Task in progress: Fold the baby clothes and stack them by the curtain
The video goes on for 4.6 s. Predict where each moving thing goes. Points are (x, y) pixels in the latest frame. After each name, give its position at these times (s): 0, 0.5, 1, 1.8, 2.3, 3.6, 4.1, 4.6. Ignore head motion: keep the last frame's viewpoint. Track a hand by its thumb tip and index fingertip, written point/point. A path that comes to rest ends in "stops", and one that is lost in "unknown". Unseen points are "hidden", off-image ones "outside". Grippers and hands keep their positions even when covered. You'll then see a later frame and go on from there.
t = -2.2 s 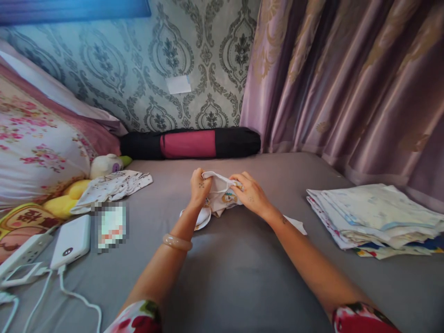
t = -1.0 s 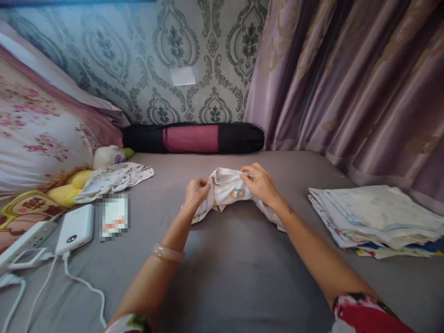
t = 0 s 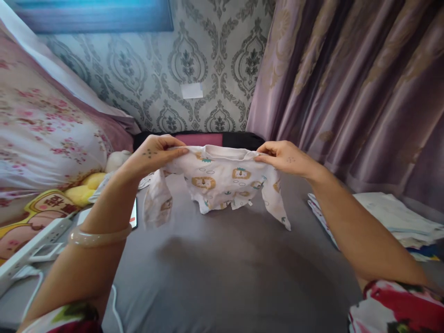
white lion-print baby shirt: (222, 181) (218, 161) (225, 155) (226, 151) (225, 175) (228, 214) (226, 207) (222, 202)
left hand: (187, 151)/(187, 152) (189, 120)/(189, 121) (195, 126)/(194, 127) (198, 126)/(199, 128) (179, 130)/(179, 131) (211, 180)/(210, 181) (210, 174)/(206, 175) (210, 174)/(207, 171)
right hand: (254, 157)/(254, 158) (252, 126)/(253, 130) (250, 129)/(251, 134) (255, 126)/(253, 129) (256, 134)/(259, 139) (236, 181)/(234, 182) (236, 178)/(233, 176) (233, 170)/(235, 173)

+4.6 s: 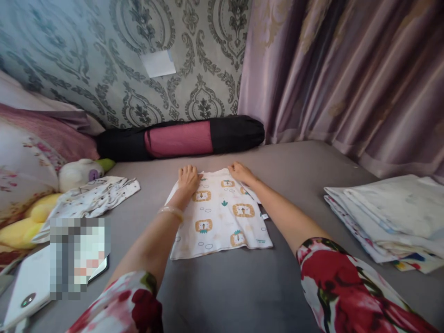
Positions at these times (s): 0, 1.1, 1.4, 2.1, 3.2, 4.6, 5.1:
left hand: (201, 175)/(196, 172) (251, 189)/(246, 178) (251, 189)/(246, 178) (252, 189)/(245, 177) (251, 193)/(253, 193) (265, 246)/(266, 246) (276, 245)/(275, 247)
right hand: (228, 167)/(231, 170) (274, 171)/(278, 180) (291, 191)/(291, 188) (301, 180)/(299, 178) (250, 169)/(248, 170) (255, 192)/(247, 192) (254, 190)/(250, 192)

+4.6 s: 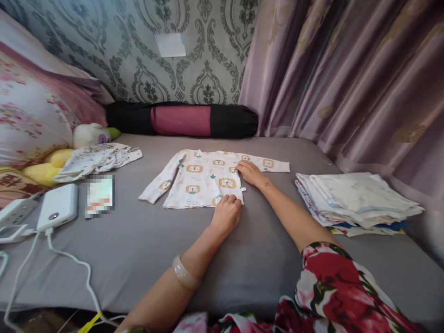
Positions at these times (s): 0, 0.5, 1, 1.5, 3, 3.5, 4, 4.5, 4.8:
left hand: (238, 206)/(239, 208) (246, 207)/(247, 210) (243, 215)/(245, 216) (209, 196)/(205, 185) (149, 181)/(142, 184) (125, 146)/(126, 146) (139, 150)/(137, 147) (174, 166)/(177, 166) (171, 162)/(173, 164)
right hand: (240, 170)/(234, 171) (240, 169)/(236, 171) (221, 176)/(225, 166) (224, 153)/(222, 154) (186, 158)/(186, 154) (180, 159)/(185, 152) stops

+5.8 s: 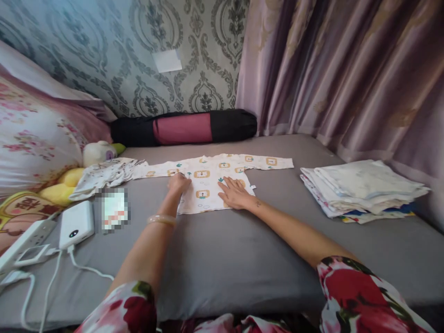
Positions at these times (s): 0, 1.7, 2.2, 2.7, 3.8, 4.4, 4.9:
left hand: (189, 181)/(187, 182) (246, 190)/(243, 182) (247, 190)/(243, 183) (247, 189)/(243, 183) (251, 166)/(246, 157) (234, 162)/(231, 155) (203, 167)/(203, 163)
right hand: (220, 194)/(219, 183) (280, 157)/(283, 156) unknown

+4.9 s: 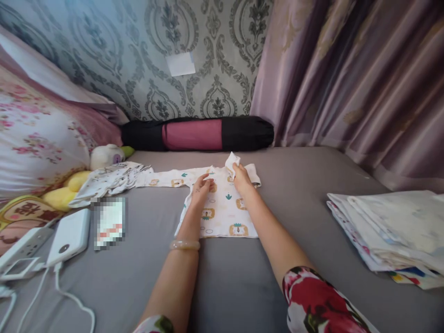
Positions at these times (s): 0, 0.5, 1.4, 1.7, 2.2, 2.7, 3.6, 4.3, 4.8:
right hand: (233, 163)/(230, 162) (215, 187)/(211, 181) (241, 173)/(239, 167) (234, 176)/(238, 169) (248, 176)/(253, 170) (211, 176)/(214, 169) (242, 173)/(249, 167) (234, 173)/(242, 166) (222, 175)/(226, 168)

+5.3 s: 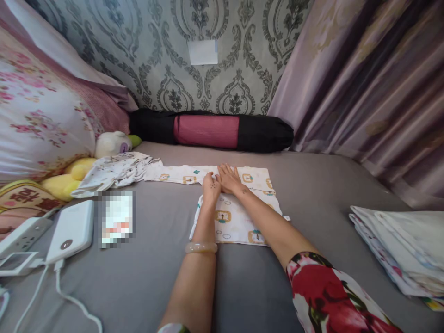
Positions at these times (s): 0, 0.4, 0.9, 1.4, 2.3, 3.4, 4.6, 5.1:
left hand: (214, 177)/(213, 171) (208, 178)/(210, 173) (185, 182)/(178, 180) (180, 183)/(173, 183) (154, 182)/(158, 178) (160, 173)/(160, 172) (235, 170)/(236, 170) (218, 182)/(221, 167)
right hand: (217, 175)/(218, 168) (217, 175)/(219, 168) (196, 176)/(195, 169) (194, 177)/(193, 172) (172, 178)/(166, 182) (206, 176)/(206, 176) (246, 167)/(235, 170) (244, 163)/(239, 168)

